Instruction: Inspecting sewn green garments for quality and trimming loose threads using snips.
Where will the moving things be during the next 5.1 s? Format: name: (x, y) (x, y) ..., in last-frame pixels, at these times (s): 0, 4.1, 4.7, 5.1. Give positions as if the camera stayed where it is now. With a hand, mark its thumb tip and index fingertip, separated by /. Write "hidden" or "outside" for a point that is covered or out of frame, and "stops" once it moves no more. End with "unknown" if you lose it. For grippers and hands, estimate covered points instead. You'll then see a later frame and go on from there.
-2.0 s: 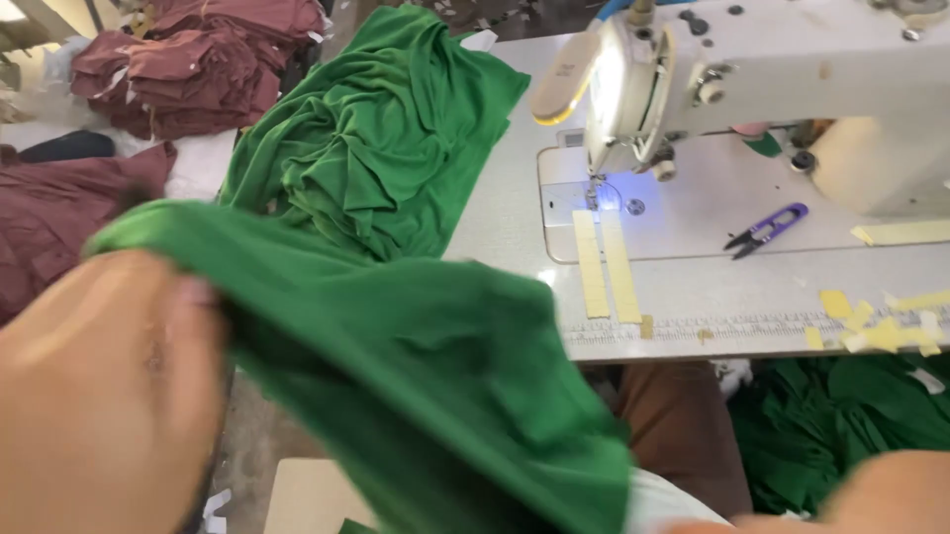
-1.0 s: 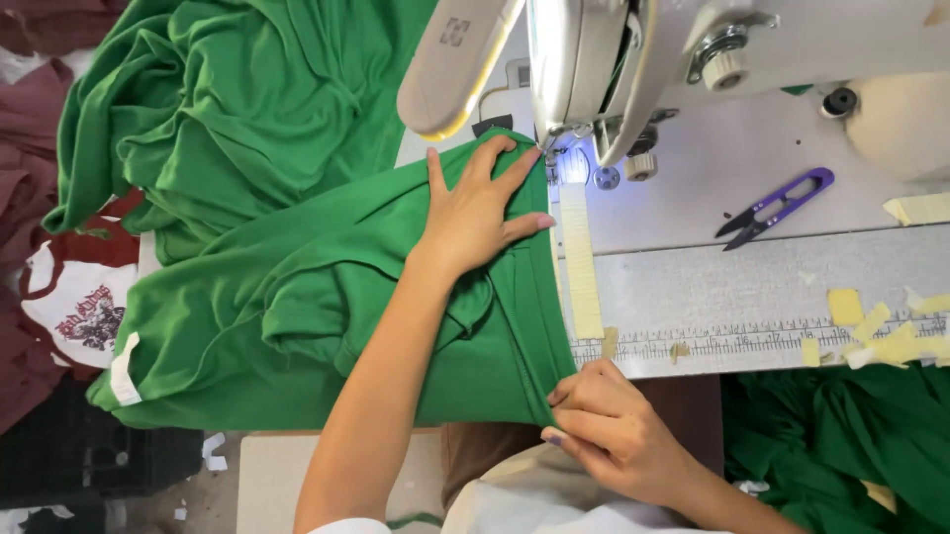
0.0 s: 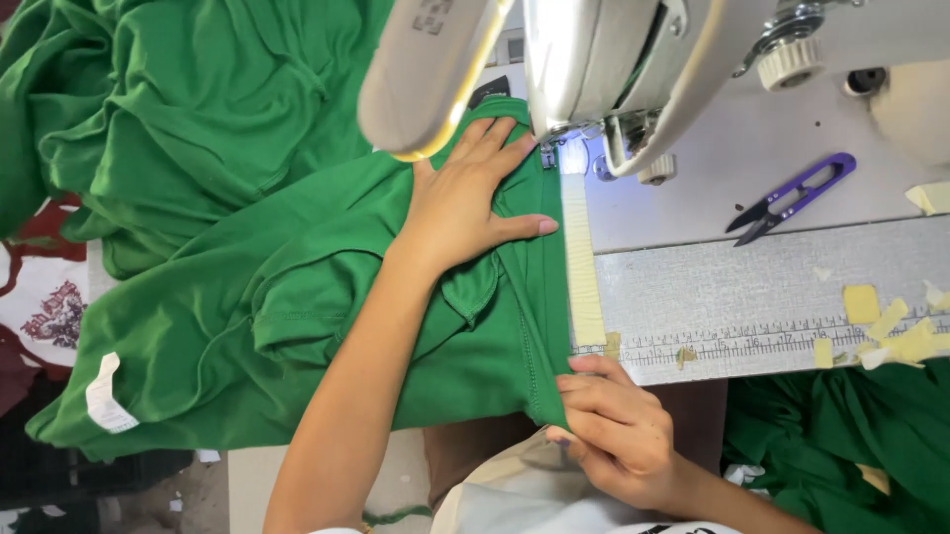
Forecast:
green T-shirt with black neck label: (312, 311) (296, 223) (295, 248) (321, 260)
left hand: (553, 228)/(531, 136) (463, 261)/(449, 268) (576, 259)/(569, 192) (576, 274)/(563, 200)
right hand: (560, 433)/(558, 427) (536, 356)/(544, 360) (578, 377)/(565, 360) (577, 408)/(562, 396)

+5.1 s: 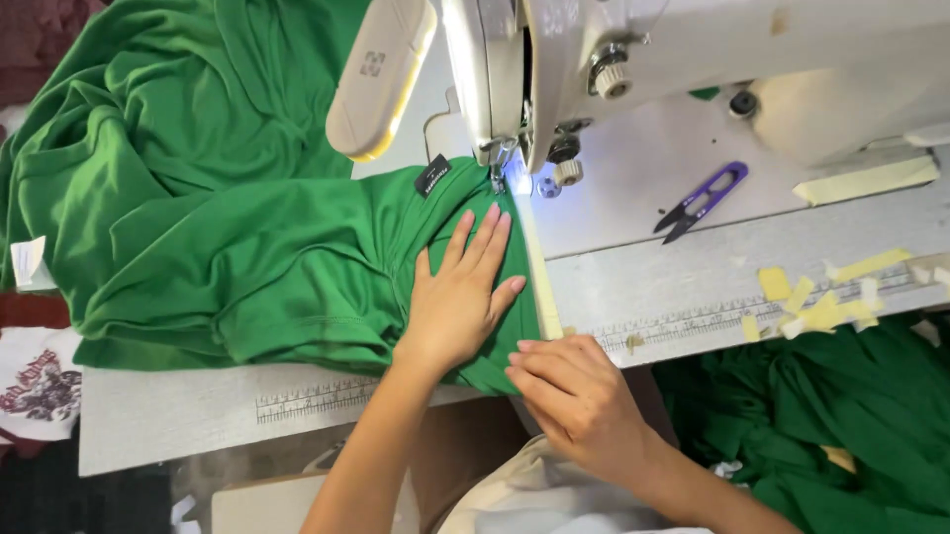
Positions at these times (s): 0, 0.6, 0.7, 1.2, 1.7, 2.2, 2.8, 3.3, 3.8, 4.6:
green T-shirt with black neck label: (297, 274) (291, 276) (292, 274) (293, 267) (312, 260) (317, 250) (314, 271) (321, 262) (314, 267) (314, 243)
left hand: (521, 279)/(505, 218) (518, 283)/(496, 217) (520, 283)/(491, 213) (519, 281)/(483, 207) (523, 272)/(482, 200) (511, 229)/(474, 166) (516, 301)/(505, 279) (529, 274)/(507, 211) (527, 280)/(493, 205) (530, 246)/(481, 176)
right hand: (521, 384)/(510, 375) (525, 383)/(508, 370) (547, 364)/(511, 356) (521, 268)/(497, 260) (528, 260)/(495, 252) (512, 222)/(485, 212) (517, 330)/(512, 328) (528, 336)/(520, 326) (548, 285)/(503, 287) (533, 235)/(498, 235)

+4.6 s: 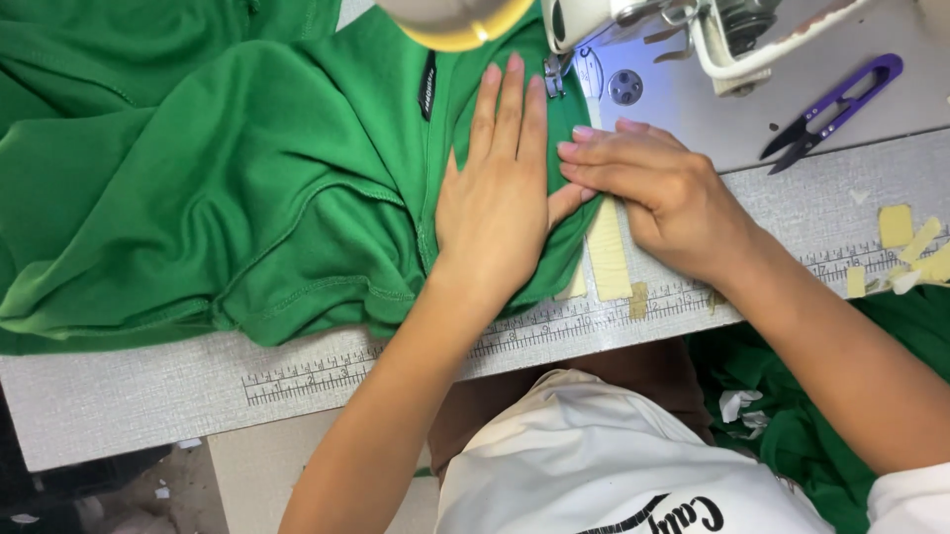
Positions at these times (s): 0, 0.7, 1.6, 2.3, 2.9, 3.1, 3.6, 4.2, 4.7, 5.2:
green T-shirt with black neck label: (297, 185) (303, 237) (315, 223) (332, 219) (327, 201) (323, 202) (314, 234) (309, 219) (304, 223) (298, 209)
left hand: (598, 185)/(536, 80) (610, 265)/(601, 228) (613, 259)/(556, 146) (615, 255)/(553, 142) (633, 255)/(576, 241) (642, 300)/(602, 288) (591, 212)/(565, 135) (598, 234)/(547, 133) (595, 228)/(541, 126) (596, 187)/(546, 91)
right hand: (611, 173)/(563, 173) (602, 332)/(596, 314) (624, 183)/(581, 177) (619, 248)/(588, 245) (618, 161)/(572, 161) (599, 134)/(561, 127) (617, 322)/(601, 310) (620, 195)/(585, 194) (607, 213)/(579, 223) (603, 164)/(572, 170)

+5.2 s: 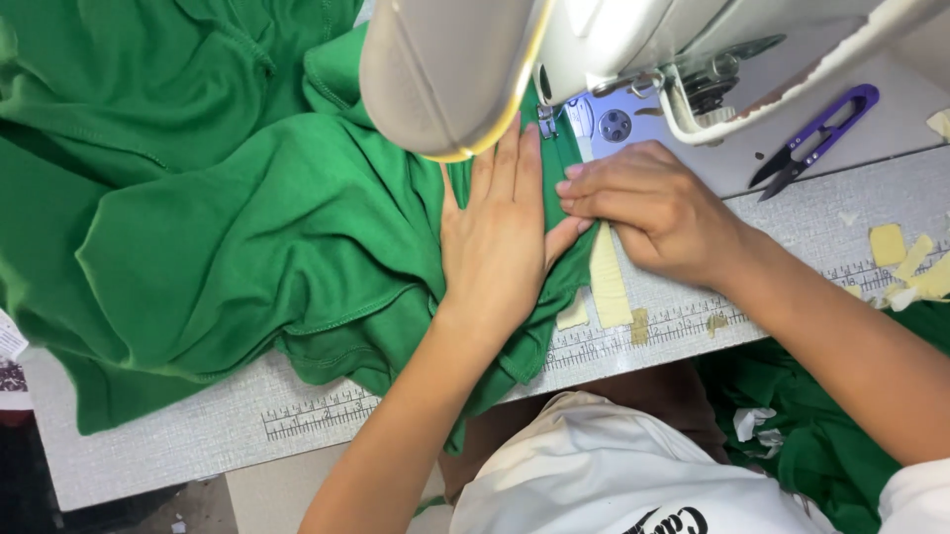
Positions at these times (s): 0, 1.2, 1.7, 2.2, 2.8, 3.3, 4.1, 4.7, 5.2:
green T-shirt with black neck label: (312, 252) (401, 303) (366, 271) (362, 305) (352, 302) (349, 287) (361, 284) (351, 296) (355, 286)
left hand: (589, 220)/(536, 136) (553, 508)/(594, 453) (242, 415)/(308, 292) (589, 240)/(572, 170) (587, 256)/(549, 170) (588, 256)/(539, 162) (630, 332)/(597, 341) (593, 233)/(572, 183) (597, 236)/(573, 180)
right hand: (593, 200)/(564, 206) (605, 279)/(588, 282) (612, 309)/(601, 313) (606, 324)/(603, 322) (623, 282)/(588, 274) (604, 239)/(565, 241) (607, 211)/(558, 200) (614, 339)/(605, 329) (611, 336)/(603, 328)

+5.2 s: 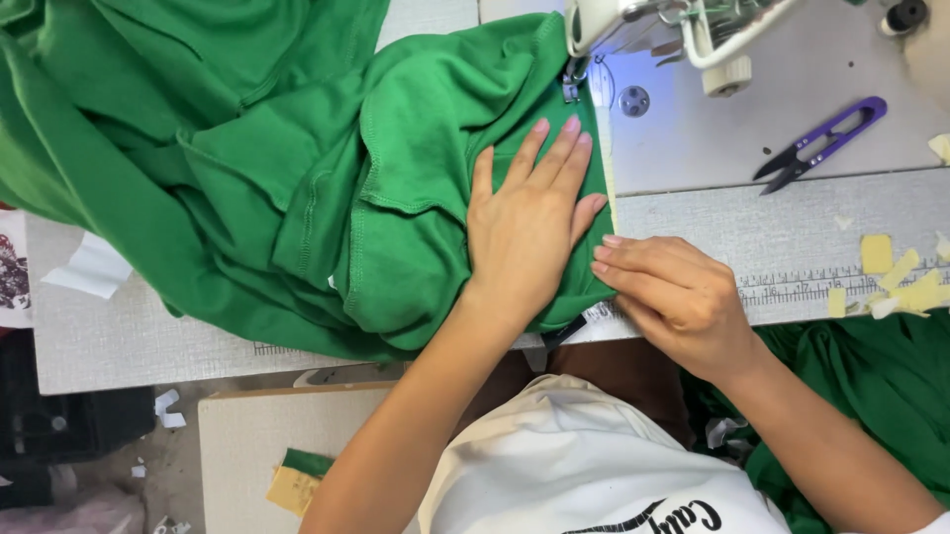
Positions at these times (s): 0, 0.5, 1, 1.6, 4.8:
green T-shirt with black neck label: (364, 208) (356, 193) (377, 181) (371, 182) (356, 187)
left hand: (602, 197)/(587, 140) (594, 193)/(567, 117) (598, 173)/(561, 105) (567, 174)/(560, 85) (610, 140)/(563, 68)
right hand: (602, 286)/(596, 277) (616, 176)/(566, 158) (613, 162)/(573, 147) (621, 175)/(575, 155) (848, 187)/(816, 157)

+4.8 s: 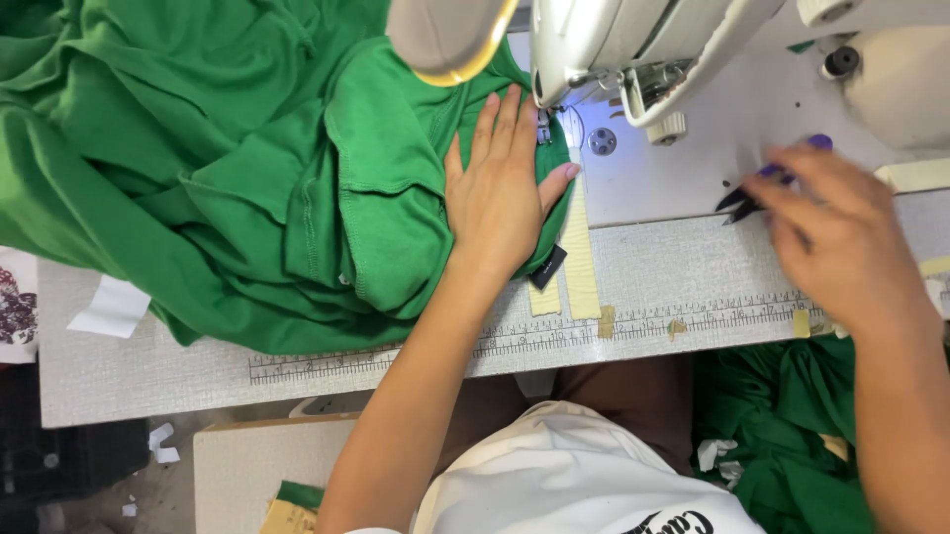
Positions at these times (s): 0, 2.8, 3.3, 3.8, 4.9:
green T-shirt with black neck label: (341, 208) outside outside (296, 497) (296, 497)
purple thread snips: (769, 179) hidden hidden (544, 199) (692, 198)
green T-shirt: (200, 74) (200, 74) (200, 74) (200, 74) (190, 55)
right hand: (797, 205)/(765, 177) (318, 283)/(335, 284) (309, 472)/(254, 495) (565, 261)/(535, 229) (723, 228)/(695, 202)

